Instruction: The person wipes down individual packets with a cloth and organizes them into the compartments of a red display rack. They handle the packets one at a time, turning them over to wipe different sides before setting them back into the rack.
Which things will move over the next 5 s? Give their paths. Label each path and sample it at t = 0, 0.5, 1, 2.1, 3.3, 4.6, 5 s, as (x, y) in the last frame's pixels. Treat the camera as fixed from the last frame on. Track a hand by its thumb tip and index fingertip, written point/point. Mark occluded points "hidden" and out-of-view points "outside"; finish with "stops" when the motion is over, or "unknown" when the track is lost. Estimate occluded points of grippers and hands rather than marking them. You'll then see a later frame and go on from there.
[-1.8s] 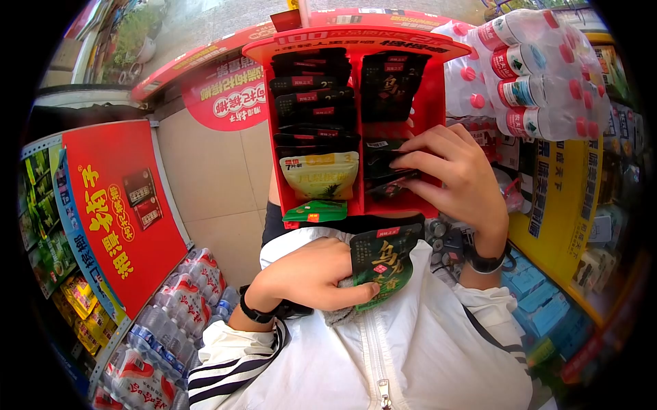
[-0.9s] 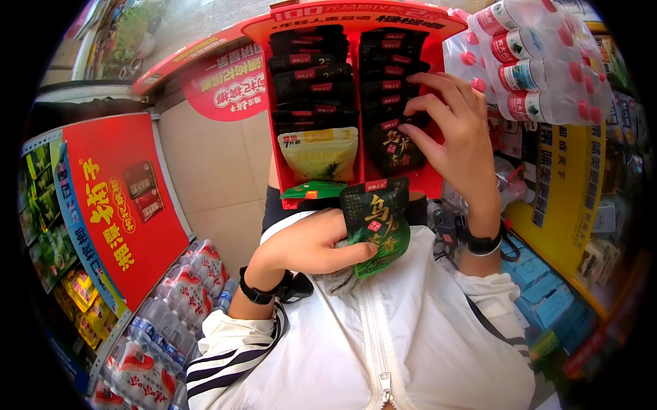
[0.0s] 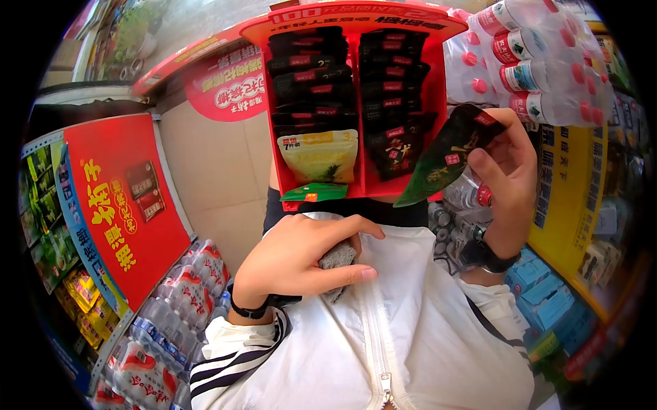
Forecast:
gray cloth: (337, 264) (266, 212) (311, 191) (254, 186) (273, 179) (268, 187) (259, 203)
black and green oolong packet: (452, 154) (393, 153) (393, 153) (393, 153) (393, 153) hidden hidden
bright green packet: (314, 193) (320, 187) (406, 164) (401, 180) (401, 180) hidden hidden
yellow packet: (318, 157) (318, 157) (318, 157) (318, 157) (318, 157) (307, 189) (306, 192)
black and green oolong packet: hidden hidden hidden hidden hidden (306, 145) (304, 174)
left hand: (372, 273)/(372, 234) (288, 197)/(287, 183) (341, 167)/(339, 153) (237, 126)/(252, 143) (286, 144)/(289, 137) (267, 160)/(283, 124) (262, 174)/(278, 167)
right hand: (449, 162)/(456, 125) (431, 157)/(430, 122) (436, 141)/(441, 135) (440, 146)/(442, 123) (408, 151)/(416, 147) (330, 176)/(342, 167) (328, 167)/(339, 156)

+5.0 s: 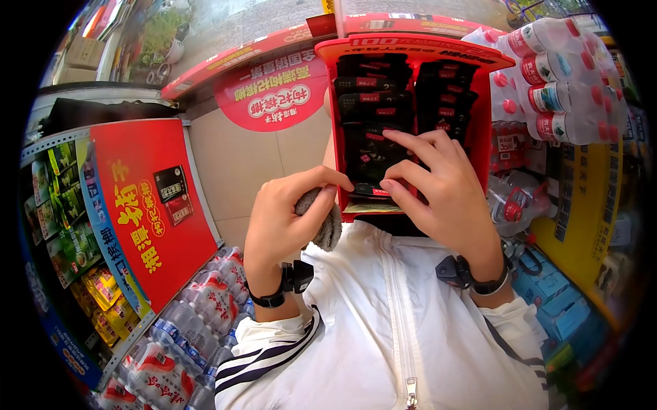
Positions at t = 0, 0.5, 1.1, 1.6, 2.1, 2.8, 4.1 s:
gray cloth: (321, 215) (327, 192) (337, 191) (327, 224) (323, 230) (323, 229) (331, 225)
yellow packet: (370, 207) (369, 213) (373, 216) (376, 214) (376, 214) (385, 221) (380, 213)
black and green oolong packet: hidden hidden hidden (375, 144) (375, 145) (373, 151) (482, 131)
black and green oolong packet: (370, 191) (365, 188) (370, 191) (382, 194) stops
left hand: (325, 188)/(340, 182) (331, 160)/(345, 125) (344, 159)/(360, 129) (337, 197)/(355, 186) (333, 203)/(355, 193) (351, 223)/(358, 196) (354, 220)/(359, 199)
right hand: (392, 185)/(401, 175) (387, 221)/(395, 207) (398, 226)/(399, 212) (411, 160)/(412, 141) (411, 155)/(410, 140) (414, 155)/(406, 143) (564, 154)/(533, 122)

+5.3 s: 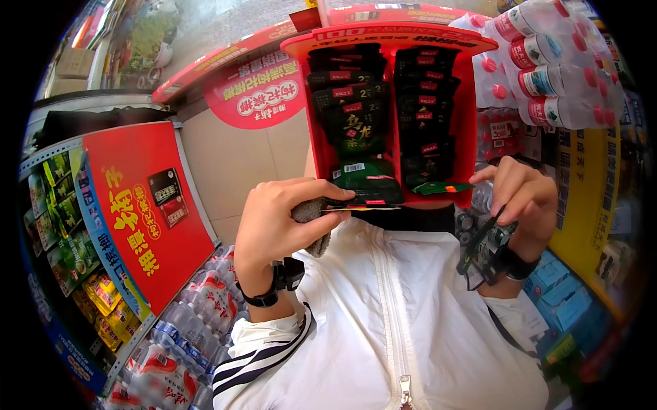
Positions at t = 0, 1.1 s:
black and green oolong packet: (485, 249) (451, 114)
right hand: (550, 196)/(515, 212) (532, 164)/(494, 121)

